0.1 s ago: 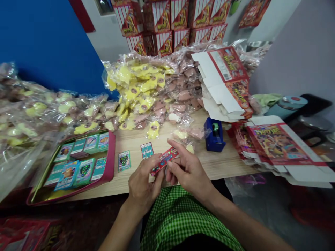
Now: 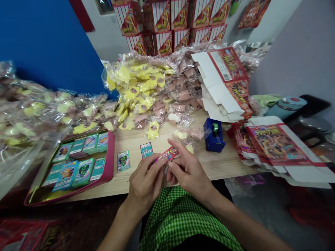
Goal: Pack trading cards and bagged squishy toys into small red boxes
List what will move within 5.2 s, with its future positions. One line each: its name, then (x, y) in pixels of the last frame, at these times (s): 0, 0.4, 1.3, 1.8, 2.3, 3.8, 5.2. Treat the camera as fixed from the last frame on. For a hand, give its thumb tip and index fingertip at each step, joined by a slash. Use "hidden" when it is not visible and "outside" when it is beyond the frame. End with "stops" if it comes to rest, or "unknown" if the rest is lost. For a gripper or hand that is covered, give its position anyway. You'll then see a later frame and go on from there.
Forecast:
small red box: (166, 160) (163, 164) (160, 174) (168, 184) (189, 160) (187, 153) (166, 156)
bagged cream and brown squishy toy: (189, 148) (189, 148) (185, 166) hidden hidden hidden hidden
teal trading card with green emblem: (124, 160) (124, 160) (124, 160) (124, 160) (124, 160) (99, 169) hidden
teal trading card with dark border: (147, 151) (147, 151) (147, 151) (147, 151) (147, 151) (137, 150) hidden
left hand: (160, 168)/(166, 159) (153, 167)/(156, 158) (164, 191)/(166, 158) (166, 204)/(177, 165) (198, 182)/(179, 144) (89, 177)/(84, 175) (162, 156)/(155, 159)
right hand: (166, 164)/(166, 140) (175, 159)/(176, 140) (202, 181)/(183, 181) unknown

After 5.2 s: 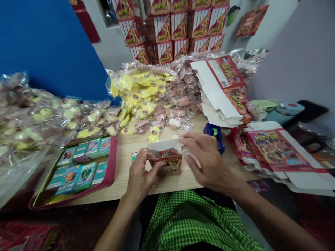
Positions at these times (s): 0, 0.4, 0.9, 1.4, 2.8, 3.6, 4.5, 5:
small red box: (166, 160) (167, 162) (169, 164) (169, 165) (184, 156) (185, 157) (17, 171) hidden
left hand: (162, 161)/(155, 164) (151, 160)/(148, 156) (157, 171)/(158, 162) (159, 173)/(165, 166) (180, 164)/(185, 159) (183, 165)/(188, 158) unknown
right hand: (185, 158)/(178, 150) (182, 158)/(176, 159) (184, 166)/(178, 165) (186, 167)/(182, 171) (224, 158)/(227, 165) (187, 161)/(187, 138) unknown

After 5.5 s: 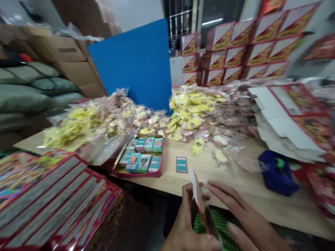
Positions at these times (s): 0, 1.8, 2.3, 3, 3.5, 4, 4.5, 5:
small red box: (203, 208) (236, 205) (233, 204) (252, 166) (249, 162) (248, 162) (249, 161) (215, 185)
left hand: outside/(205, 187) (221, 195)/(215, 192) (218, 206)/(222, 200) (226, 174)/(238, 168) (227, 175)/(235, 171) (228, 176)/(234, 168) (238, 171)/(236, 170) (193, 175)/(187, 176)

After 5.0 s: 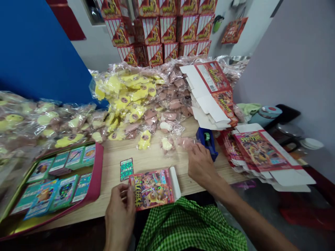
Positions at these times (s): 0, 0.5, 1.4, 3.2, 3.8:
small red box: (153, 188) (157, 187) (158, 189) (174, 185) (174, 185)
bagged cream and brown squishy toy: (188, 144) (179, 159) (183, 168) hidden hidden
left hand: (132, 185)/(128, 186) (173, 185)/(157, 157) (158, 196)/(149, 166) (53, 167)/(44, 166) (50, 172)/(43, 171)
right hand: (191, 160)/(184, 148) (182, 154)/(179, 160) (192, 158)/(193, 157) unknown

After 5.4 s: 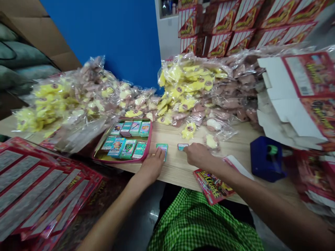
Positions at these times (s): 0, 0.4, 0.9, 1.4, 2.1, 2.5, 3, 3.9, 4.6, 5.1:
small red box: (217, 182) (217, 182) (217, 182) (217, 182) (225, 181) (226, 177) (210, 161) (212, 167) (216, 176) (211, 181)
teal trading card with dark border: hidden (191, 148) (196, 159) (193, 162) (248, 142) (260, 151) hidden hidden hidden hidden
blue trading card with orange picture: hidden hidden hidden (159, 154) (267, 140) (273, 144) hidden hidden hidden hidden
left hand: (159, 161)/(163, 152) (157, 161)/(163, 156) (157, 159)/(166, 152) (162, 159)/(164, 161) (233, 170)/(231, 154) (228, 162)/(224, 162) (204, 156)/(196, 142) (194, 157)/(196, 147) (205, 171)/(215, 170) (209, 194)/(214, 186)

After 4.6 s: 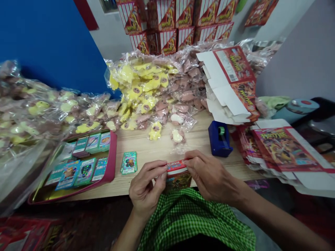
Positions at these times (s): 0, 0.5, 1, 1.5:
small red box: (177, 174) (175, 180) (183, 151) (181, 151)
left hand: (164, 173)/(169, 170) (172, 195)/(172, 187) (176, 158)/(182, 149) (176, 160)/(181, 154)
right hand: (193, 169)/(186, 174) (202, 187)/(193, 194) (227, 145)/(226, 146) (230, 155)/(231, 162)

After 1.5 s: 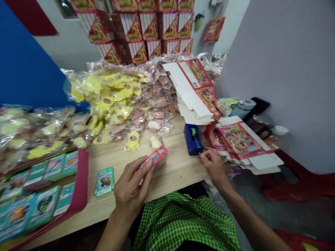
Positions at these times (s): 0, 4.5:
left hand: (150, 170)/(153, 163) (155, 191)/(158, 185)

